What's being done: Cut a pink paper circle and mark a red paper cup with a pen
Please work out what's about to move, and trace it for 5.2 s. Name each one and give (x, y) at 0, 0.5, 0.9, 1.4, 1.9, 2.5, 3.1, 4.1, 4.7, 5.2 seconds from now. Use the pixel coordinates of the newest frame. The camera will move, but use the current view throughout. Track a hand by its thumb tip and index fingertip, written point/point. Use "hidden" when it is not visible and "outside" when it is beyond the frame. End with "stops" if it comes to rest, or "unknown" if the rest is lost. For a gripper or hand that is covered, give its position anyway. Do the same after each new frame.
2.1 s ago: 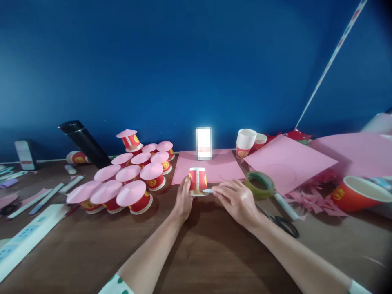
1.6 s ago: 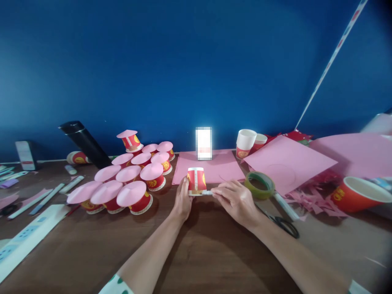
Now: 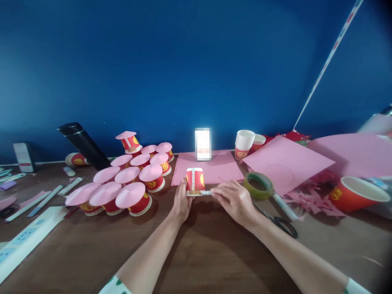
white marker pen: (214, 194) (215, 193) (213, 194) (215, 192) (213, 195) (214, 195) (215, 193) (220, 188) (216, 192) (219, 194)

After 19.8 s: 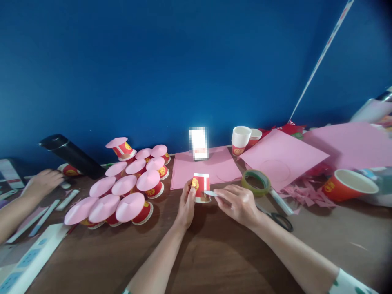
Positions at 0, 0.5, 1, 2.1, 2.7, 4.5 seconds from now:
right hand: (220, 198)/(214, 192) (220, 197)/(215, 192) (219, 198)/(214, 194) (220, 198)/(215, 193) (220, 198)/(214, 193) (209, 218)/(211, 190)

